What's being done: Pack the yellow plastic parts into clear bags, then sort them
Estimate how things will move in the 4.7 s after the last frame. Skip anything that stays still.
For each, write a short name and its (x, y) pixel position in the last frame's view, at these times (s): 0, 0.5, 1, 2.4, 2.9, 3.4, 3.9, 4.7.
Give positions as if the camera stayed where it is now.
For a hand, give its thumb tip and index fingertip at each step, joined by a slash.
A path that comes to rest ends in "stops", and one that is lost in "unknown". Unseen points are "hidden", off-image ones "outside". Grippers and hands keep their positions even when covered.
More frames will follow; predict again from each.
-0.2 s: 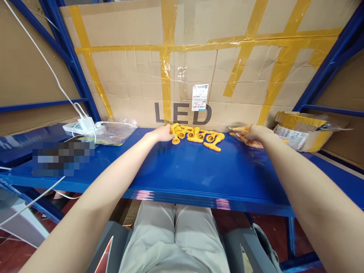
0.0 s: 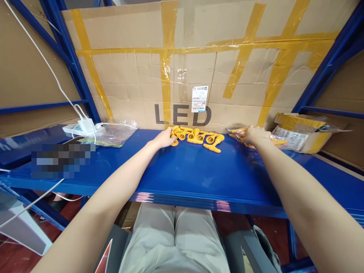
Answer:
clear plastic bag with colorful header: (251, 134) (252, 135) (248, 127) (194, 125) (191, 115) (186, 117) (182, 97) (195, 123)
left hand: (176, 136)/(173, 132) (175, 137)/(175, 129) (175, 137)/(174, 129) (179, 127)/(176, 121) (180, 108)/(177, 113) (178, 114)/(175, 114) (174, 89)/(176, 81) (182, 125)/(188, 124)
right hand: (233, 136)/(248, 130) (232, 136)/(245, 130) (251, 125)/(250, 125) (197, 131)/(196, 125) (194, 102)/(192, 107) (193, 106)/(194, 106) (191, 77)/(189, 81) (211, 112)/(203, 119)

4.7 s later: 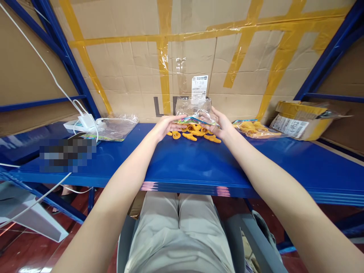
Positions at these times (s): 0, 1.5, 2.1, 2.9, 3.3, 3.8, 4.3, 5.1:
clear plastic bag with colorful header: (195, 114) (187, 114) (195, 99) (188, 117) (186, 121) (186, 124) (177, 121) (180, 114)
left hand: (182, 116)/(188, 116) (174, 112)/(168, 119) (176, 113)/(175, 121) (170, 108)/(172, 118) (167, 111)/(168, 116) (164, 116)/(164, 117) (155, 114)/(156, 114) (159, 113)/(157, 110)
right hand: (210, 102)/(203, 110) (205, 105)/(208, 112) (216, 102)/(214, 107) (207, 104)/(208, 114) (203, 110)/(206, 112) (200, 114)/(202, 114) (192, 118)/(197, 121) (197, 113)/(200, 118)

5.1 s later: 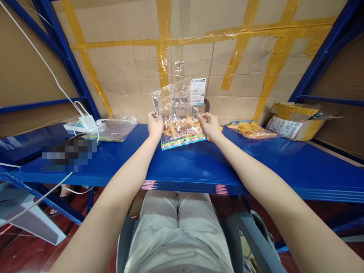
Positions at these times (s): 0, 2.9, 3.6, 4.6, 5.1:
clear plastic bag with colorful header: (179, 115) (120, 123) (116, 126) stops
clear plastic bag with colorful header: (252, 130) (252, 130) (253, 129) (241, 114) (230, 101)
left hand: (159, 115)/(156, 112) (128, 132)/(125, 129) (167, 128)/(167, 121) (169, 125)/(172, 123) (177, 125)/(176, 113)
right hand: (196, 115)/(199, 120) (194, 134)/(194, 132) (240, 129)/(236, 125) unknown

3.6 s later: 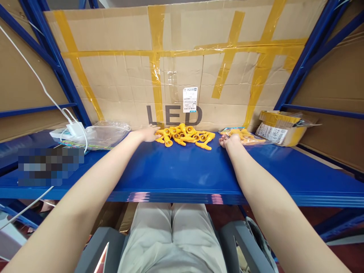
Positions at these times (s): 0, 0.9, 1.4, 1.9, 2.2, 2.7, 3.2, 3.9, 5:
clear plastic bag with colorful header: (243, 136) (230, 123) (219, 111) (180, 124) (176, 125) (173, 127) (176, 126) (178, 126) (174, 125)
left hand: (160, 135)/(160, 128) (162, 132)/(166, 130) (170, 133)/(169, 120) (176, 131)/(174, 119) (170, 132)/(171, 116) (167, 135)/(165, 118) (167, 132)/(166, 124) (166, 126)/(165, 129) (162, 122)/(163, 124)

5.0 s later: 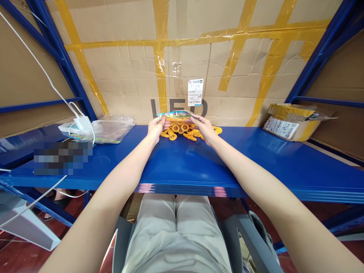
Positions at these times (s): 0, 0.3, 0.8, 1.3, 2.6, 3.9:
clear plastic bag with colorful header: (179, 118) (179, 115) (177, 116) (175, 115) (172, 100) (182, 109)
left hand: (166, 116)/(167, 118) (169, 114)/(170, 113) (168, 115)/(169, 116) (168, 119)/(170, 119) (163, 89)/(164, 89) (167, 109)/(168, 113)
right hand: (190, 116)/(187, 115) (189, 117)/(182, 114) (188, 117)/(188, 110) (187, 120)/(184, 115) (177, 91)/(179, 84) (210, 99)/(200, 109)

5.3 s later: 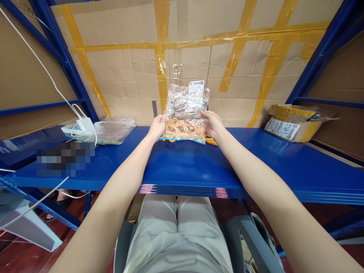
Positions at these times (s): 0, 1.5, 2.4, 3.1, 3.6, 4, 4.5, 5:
clear plastic bag with colorful header: (185, 114) (187, 124) (172, 128) (192, 107) (198, 105) (196, 101) (198, 100) (198, 108)
left hand: (167, 114)/(168, 120) (172, 113)/(168, 121) (149, 114)/(152, 113) (176, 116)/(173, 125) (171, 106)/(177, 120) (184, 120)/(184, 132) (181, 117)/(178, 126) (180, 130)/(186, 112)
right hand: (200, 111)/(206, 114) (206, 106)/(209, 113) (185, 118)/(192, 124) (206, 109)/(209, 112) (215, 104)/(216, 113) (203, 108)/(207, 113) (209, 104)/(209, 112) (209, 105)/(208, 108)

